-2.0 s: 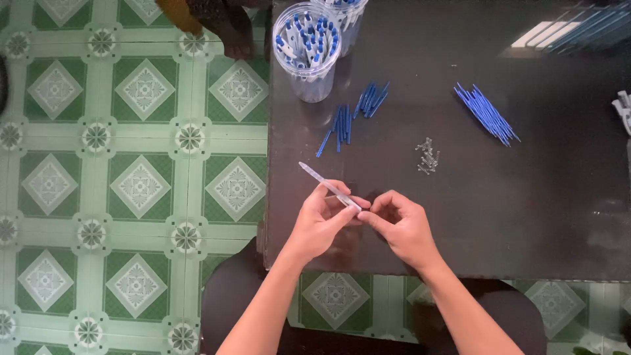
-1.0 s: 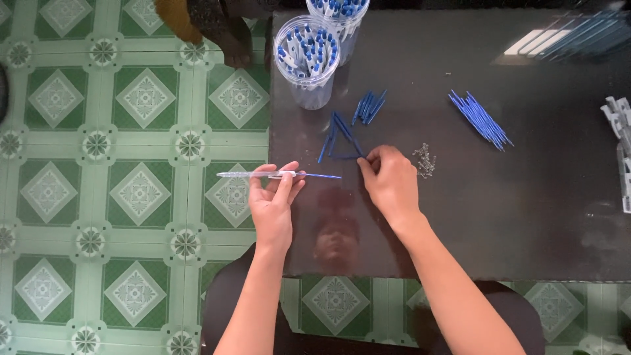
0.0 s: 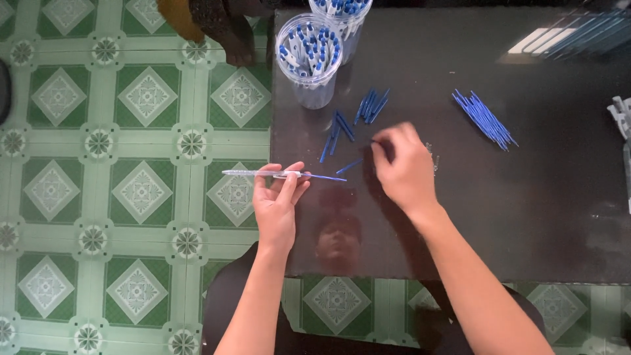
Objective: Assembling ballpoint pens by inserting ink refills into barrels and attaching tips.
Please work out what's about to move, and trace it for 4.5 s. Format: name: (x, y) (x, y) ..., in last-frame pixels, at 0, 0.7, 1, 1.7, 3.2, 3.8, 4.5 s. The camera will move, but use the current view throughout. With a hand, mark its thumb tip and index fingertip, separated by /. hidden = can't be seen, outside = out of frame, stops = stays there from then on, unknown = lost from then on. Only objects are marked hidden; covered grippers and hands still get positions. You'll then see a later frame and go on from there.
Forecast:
clear pen barrel with white clip: (264, 174) (282, 175) (282, 175) (322, 186) (299, 46) hidden hidden
blue ink refill: (320, 177) (337, 188) (337, 188) (328, 190) hidden hidden hidden
dark blue pen plunger: (369, 144) (377, 198) (374, 198) (360, 206) hidden hidden hidden
left hand: (292, 175)/(278, 168) (307, 181)/(294, 171) (306, 180)/(293, 171) (350, 202)/(341, 190) (310, 43)/(296, 38) (316, 94)/(287, 38) (355, 234)/(355, 241)
right hand: (374, 146)/(375, 142) (392, 201)/(392, 196) (389, 202)/(389, 198) (366, 211)/(366, 210) (363, 214)/(362, 219) (470, 167)/(467, 167) (596, 162)/(609, 155)

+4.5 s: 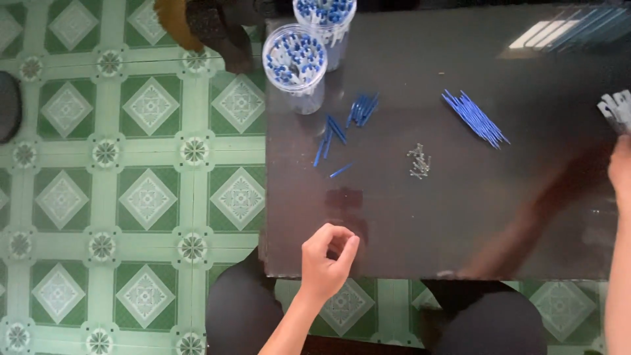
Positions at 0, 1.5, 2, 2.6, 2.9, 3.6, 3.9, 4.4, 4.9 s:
clear pen barrel with white clip: hidden (344, 201) (332, 214) (305, 201) (308, 201) (324, 212) (329, 214) (333, 216) (295, 199)
blue ink refill: hidden (458, 111) (391, 206) (325, 205) (327, 203) (346, 215) (352, 216) (355, 218) (319, 199)
small metal spring: hidden hidden hidden hidden hidden (370, 202) (365, 207) (363, 213) (323, 189)
left hand: (355, 236)/(355, 243) (341, 215)/(347, 216) (358, 228)/(354, 215) (323, 204)/(329, 207) (323, 203)/(330, 205) (348, 220)/(347, 216) (352, 221)/(351, 217) (355, 222)/(354, 217) (321, 201)/(321, 198)
right hand: (600, 158)/(613, 150) (469, 122)/(467, 127) (385, 208)/(389, 204) (420, 173)/(415, 175) (444, 165)/(437, 156) (381, 206)/(371, 199) (381, 202)/(377, 197) (367, 213)/(363, 210) (347, 177)/(344, 167)

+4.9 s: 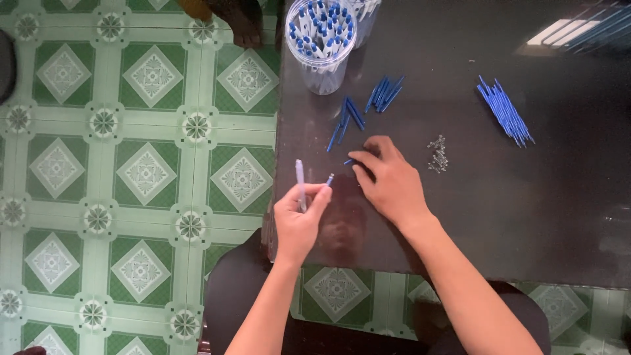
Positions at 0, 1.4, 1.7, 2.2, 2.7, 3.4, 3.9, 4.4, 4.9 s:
clear pen barrel with white clip: (301, 185) (299, 177) (306, 180) (326, 189) (315, 185) (309, 183) (315, 187) (327, 193) (330, 195)
blue ink refill: (326, 187) (352, 233) (348, 236) (354, 228) (359, 211) (354, 209) (357, 213) (336, 199) hidden
small metal spring: (331, 177) (344, 209) hidden hidden hidden hidden hidden hidden hidden
dark blue pen plunger: (355, 160) (379, 239) (378, 242) (389, 234) (390, 221) (375, 221) (374, 225) (367, 218) (366, 216)
left hand: (328, 190)/(328, 187) (302, 185)/(314, 170) (311, 187)/(321, 173) (341, 202)/(348, 191) (339, 199)/(338, 190) (333, 196)/(332, 188) (339, 200)/(338, 192) (352, 207)/(350, 198) (358, 210)/(356, 199)
right hand: (357, 167)/(354, 156) (358, 243)/(355, 246) (355, 249)/(353, 252) (366, 243)/(362, 243) (374, 227)/(374, 216) (379, 219)/(369, 220) (378, 225)/(368, 224) (375, 220)/(366, 215) (370, 219)/(370, 231)

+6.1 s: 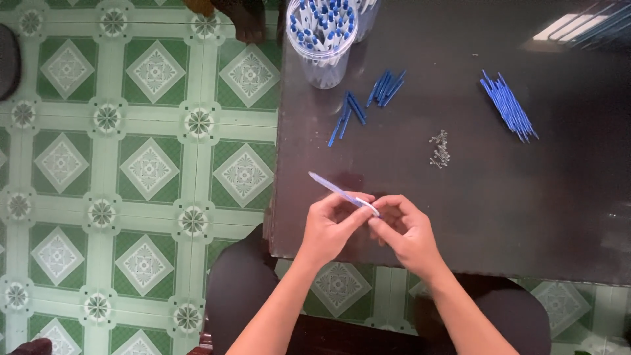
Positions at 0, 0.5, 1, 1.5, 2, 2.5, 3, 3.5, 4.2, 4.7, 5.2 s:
clear pen barrel with white clip: (344, 194) (350, 9) hidden hidden hidden hidden hidden hidden hidden hidden hidden
clear pen barrel with white clip: hidden hidden hidden hidden hidden (327, 173) (346, 188) (325, 180) (339, 162) (337, 164) (327, 159)
blue ink refill: hidden hidden hidden hidden hidden hidden hidden hidden (521, 102) (397, 184) (351, 170)
left hand: (371, 207)/(369, 198) (371, 207)/(374, 199) (370, 206)/(373, 198) (368, 206)/(369, 196) (367, 204)/(370, 195) (326, 181)/(332, 176) (339, 186)/(349, 186) (320, 178)/(330, 180) (335, 158)/(344, 160) (356, 177)/(359, 172) (352, 166)/(355, 166)
right hand: (372, 220)/(373, 208) (376, 7)/(388, 31) (386, 63)/(378, 54) unknown

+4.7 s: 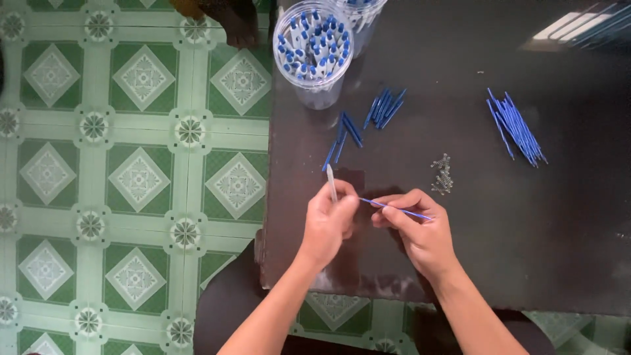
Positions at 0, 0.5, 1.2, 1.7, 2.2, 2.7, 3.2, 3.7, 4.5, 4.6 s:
clear pen barrel with white clip: (332, 187) (321, 184) (329, 191) (345, 206) (343, 206) (342, 199) (335, 188) (336, 180) (324, 172) (322, 172)
blue ink refill: (396, 209) (348, 196) (359, 197) (379, 214) (378, 213) (377, 210) (376, 230) (374, 236) (373, 204) (370, 201)
small metal spring: hidden hidden (444, 165) (398, 204) (400, 202) (386, 206) (384, 203) hidden hidden hidden
left hand: (353, 201)/(356, 196) (349, 192)/(351, 191) (361, 198)/(360, 193) (376, 219)/(376, 214) (376, 217)/(376, 211) (381, 216)/(376, 210) (332, 181)/(357, 175) (331, 177)/(342, 165) (345, 183)/(335, 172) (343, 183)/(333, 172)
right hand: (388, 210)/(392, 209) (404, 198)/(401, 203) (449, 167)/(448, 167) (407, 201)/(401, 195) (412, 199)/(404, 193) (384, 211)/(376, 209) (381, 213)/(375, 213) (368, 224)/(365, 224) (391, 222)/(377, 191) (389, 217)/(379, 189)

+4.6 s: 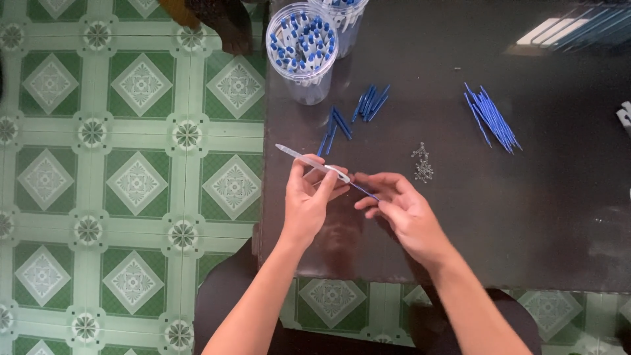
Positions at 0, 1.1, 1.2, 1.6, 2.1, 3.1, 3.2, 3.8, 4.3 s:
clear pen barrel with white clip: (314, 164) (258, 153) (282, 158) (302, 162) (301, 162) (313, 165) (314, 167) (331, 177) (331, 179)
blue ink refill: (360, 189) (306, 162) (327, 175) (346, 186) (345, 186) (348, 189) (350, 190) hidden hidden
dark blue pen plunger: (331, 140) (358, 186) (373, 195) (372, 199) (369, 201) (365, 200) (365, 198) (368, 205) (369, 205)
left hand: (333, 173)/(324, 164) (281, 155)/(266, 149) (301, 163)/(287, 154) (321, 171)/(311, 160) (321, 171)/(311, 159) (332, 177)/(324, 165) (333, 179)/(326, 166) (354, 192)/(346, 181) (352, 192)/(346, 179)
right hand: (378, 204)/(368, 179) (359, 191)/(356, 188) (375, 201)/(370, 194) (378, 200)/(369, 198) (378, 201)/(366, 200) (378, 211)/(372, 199) (377, 211)/(371, 200) (372, 211)/(376, 208) (374, 209)/(375, 206)

